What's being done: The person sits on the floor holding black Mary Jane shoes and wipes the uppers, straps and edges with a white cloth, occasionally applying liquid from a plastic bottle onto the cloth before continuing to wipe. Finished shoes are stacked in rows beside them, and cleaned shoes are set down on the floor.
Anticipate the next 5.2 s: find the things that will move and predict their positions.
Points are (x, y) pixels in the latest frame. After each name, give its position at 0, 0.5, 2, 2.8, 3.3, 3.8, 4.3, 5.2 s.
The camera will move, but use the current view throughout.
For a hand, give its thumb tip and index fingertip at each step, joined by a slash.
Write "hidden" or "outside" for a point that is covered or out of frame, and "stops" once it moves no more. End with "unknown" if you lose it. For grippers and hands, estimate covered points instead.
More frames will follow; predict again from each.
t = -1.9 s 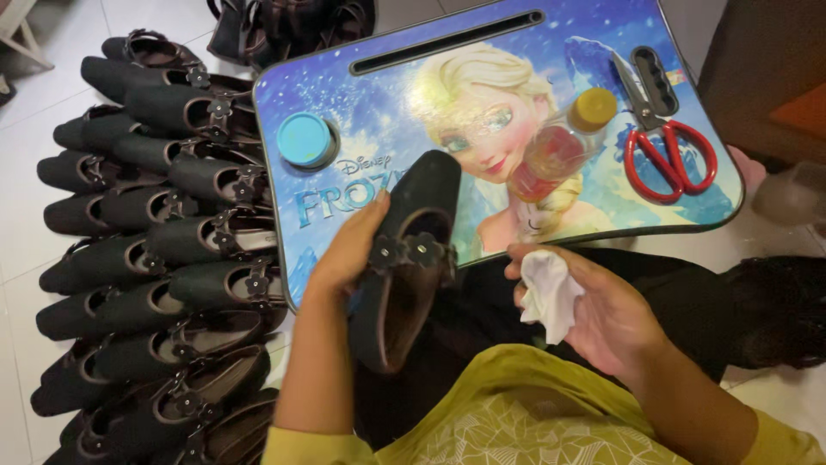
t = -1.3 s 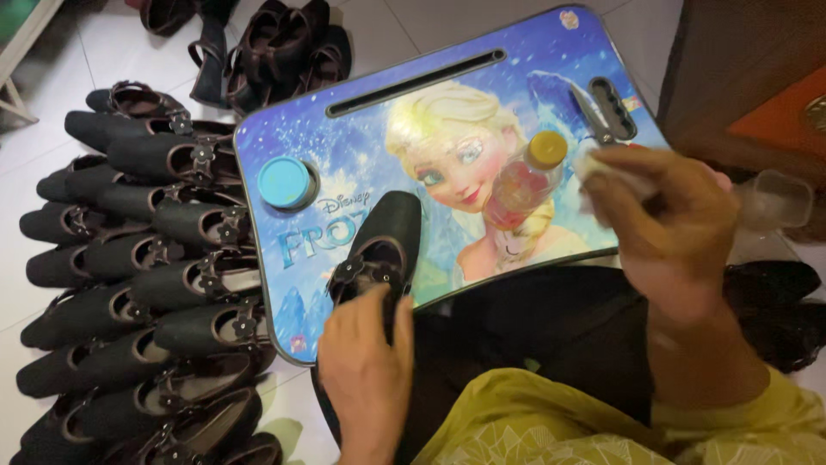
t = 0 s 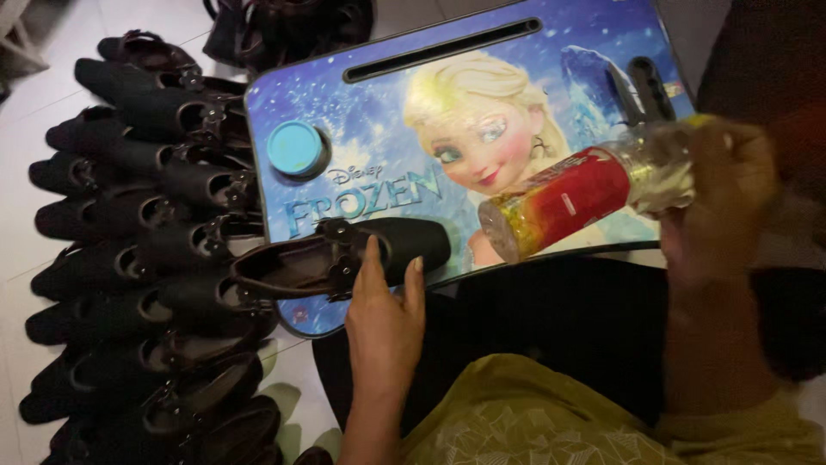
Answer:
black Mary Jane shoe with flower strap: (343, 260) (331, 262) (364, 279) (363, 272) stops
white cloth: (661, 187) (634, 233) (654, 227) (453, 265) (431, 265) (430, 273) (437, 284) (502, 282)
plastic bottle with red label and yellow cap: (587, 191) (561, 250) (585, 164) stops
left hand: (416, 261)/(367, 238) (397, 262)/(369, 260) (432, 287)/(433, 288) (440, 284)/(442, 279) (441, 284)/(441, 278) (442, 284)/(444, 280) (439, 285)/(442, 281) (441, 283)/(439, 286)
right hand: (694, 129)/(686, 134) (660, 180)/(634, 175) (631, 210)/(639, 183) (452, 263)/(435, 255) (453, 267)/(435, 259) (453, 271)/(434, 263) (449, 287)/(434, 276) (491, 280)/(476, 267)

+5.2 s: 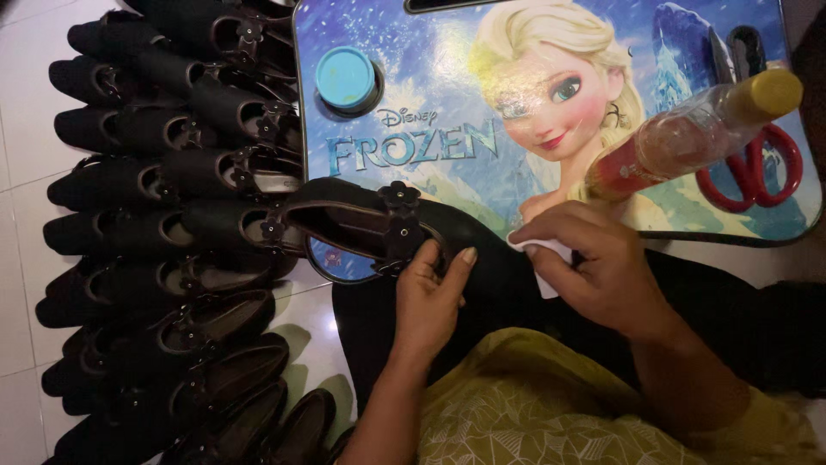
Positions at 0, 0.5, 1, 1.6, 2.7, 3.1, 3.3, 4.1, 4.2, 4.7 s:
white cloth: (545, 258) (521, 260) (507, 241) (518, 251) (547, 235) (526, 259) (497, 244) (540, 249) (509, 251) (545, 262)
left hand: (474, 251)/(471, 254) (489, 272)/(472, 243) (482, 267)/(470, 239) (483, 267)/(471, 241) (484, 266)/(472, 241) (483, 267)/(473, 241) (483, 269)/(473, 239) (481, 272)/(472, 238) (482, 271)/(473, 235) (474, 264)/(470, 238)
right hand: (533, 254)/(520, 238) (515, 265)/(513, 246) (510, 258)/(509, 245) (507, 259)/(511, 247) (530, 233)/(533, 221) (511, 245)/(512, 232) (508, 253)/(508, 238) (535, 260)/(534, 246) (521, 268)/(516, 251) (541, 257)/(539, 249)

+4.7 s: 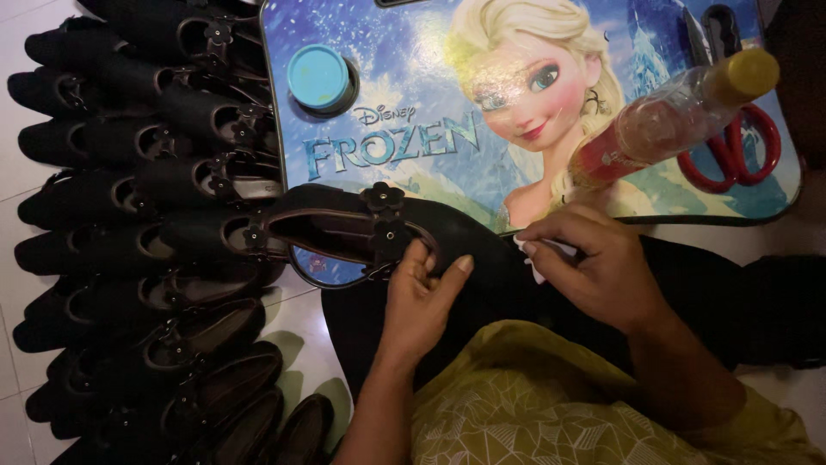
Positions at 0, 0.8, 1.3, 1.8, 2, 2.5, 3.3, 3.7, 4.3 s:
white cloth: (534, 254) (449, 233) (457, 229) (493, 229) (491, 226) (489, 232) (481, 218) (475, 250) (519, 251)
left hand: (464, 260)/(458, 234) (455, 256)/(463, 255) (456, 254)/(464, 261) (459, 255)/(470, 252) (458, 257)/(468, 248) (459, 256)/(470, 254) stops
right hand: (530, 250)/(528, 242) (470, 234)/(458, 220) (465, 235)/(460, 222) (460, 245)/(470, 216) (464, 241)/(468, 218) (465, 252)/(467, 220) (478, 223)/(471, 212) (490, 264)/(476, 248) (500, 247)/(485, 229)

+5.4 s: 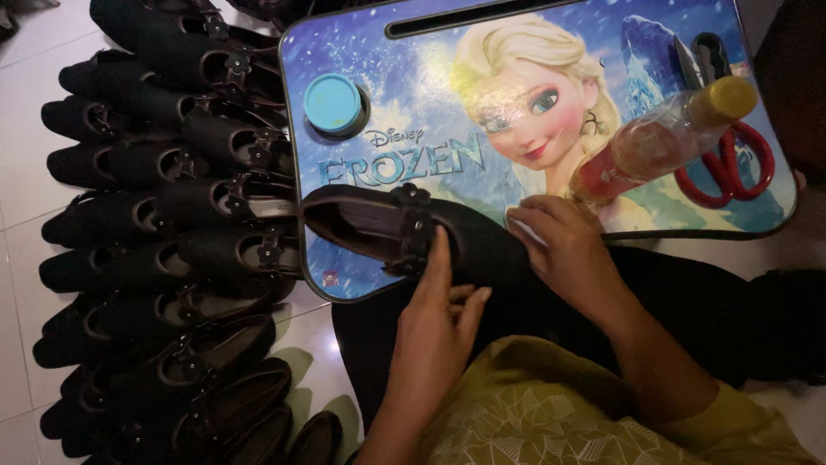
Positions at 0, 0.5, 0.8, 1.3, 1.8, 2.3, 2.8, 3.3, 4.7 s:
black Mary Jane shoe with flower strap: (413, 235) (415, 229) (420, 230) (436, 251) (484, 295) (422, 278) (422, 263) (535, 342) hidden
white cloth: (519, 226) (465, 218) (542, 296) (524, 196) (548, 267) (548, 230) (538, 327) (579, 418) hidden
left hand: (481, 292)/(438, 233) (354, 190)/(290, 155) (354, 179)/(313, 164) (398, 293)/(321, 249) (468, 376)/(469, 379) (395, 350)/(361, 327) (367, 343)/(390, 322) (480, 411)/(475, 362) (278, 347)/(257, 331)
right hand: (521, 233)/(513, 212) (490, 221)/(475, 212) (553, 294)/(533, 282) (532, 199)/(527, 187) (556, 245)/(554, 234) (556, 229)/(547, 213) (544, 317)/(531, 314) (604, 383)/(583, 338) unknown

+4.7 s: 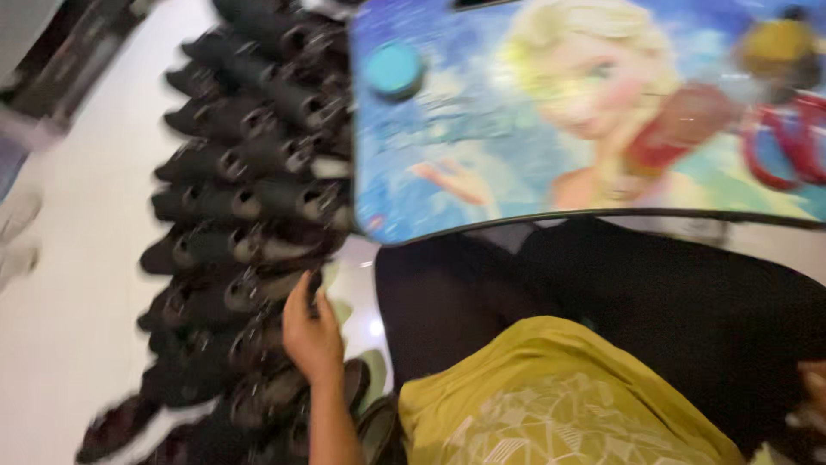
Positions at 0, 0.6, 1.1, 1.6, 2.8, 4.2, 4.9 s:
black Mary Jane shoe with flower strap: (245, 348) (245, 348) (257, 395) (265, 391) hidden (470, 169) (471, 162)
white cloth: hidden (631, 274) (580, 254) (574, 246) (783, 84) outside (781, 136)
plastic bottle with red label and yellow cap: (697, 116) (697, 116) (697, 116) (697, 116) (697, 116) (735, 129) (716, 103)
left hand: (321, 293)/(305, 277) (375, 232)/(354, 232) (353, 308)/(325, 314) (352, 304)/(335, 315) unknown

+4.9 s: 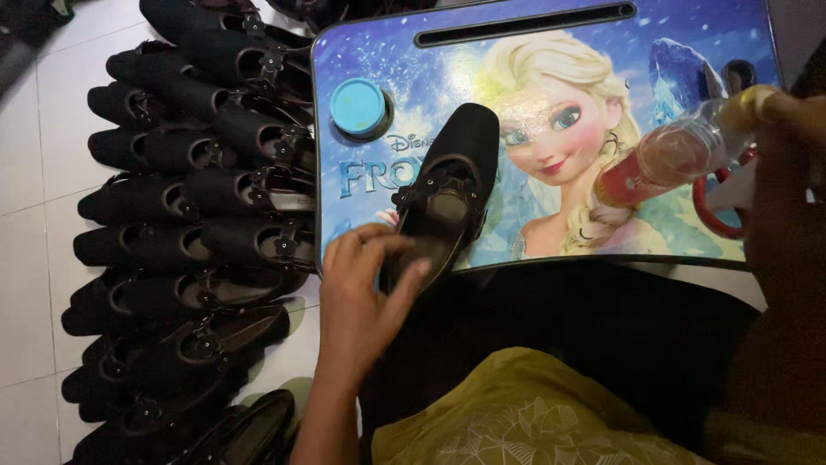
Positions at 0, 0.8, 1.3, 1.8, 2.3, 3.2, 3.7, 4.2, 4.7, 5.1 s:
black Mary Jane shoe with flower strap: (441, 200) (449, 202) (453, 203) (458, 214) (446, 208) (446, 207) (443, 206) (450, 210) (468, 228) (463, 230)
white cloth: (736, 187) (449, 253) (430, 297) (474, 252) (451, 231) (481, 256) (466, 240) (467, 247) (511, 204) (517, 229)
left hand: (422, 265)/(402, 236) (459, 315)/(411, 269) (459, 318)/(416, 269) (455, 319)/(405, 276) (451, 318)/(404, 276) (449, 319)/(400, 275) (451, 320)/(400, 277) (454, 319)/(405, 280) (491, 359)/(454, 299) (437, 195)/(413, 168)
right hand: (709, 153)/(742, 118) (458, 274)/(447, 254) (449, 302)/(434, 290) (482, 266)/(473, 244) (481, 243)/(464, 221) (475, 253)/(480, 242) (477, 249)/(470, 230) (475, 257)/(470, 240) (519, 210)/(511, 202) (523, 235)/(522, 227)

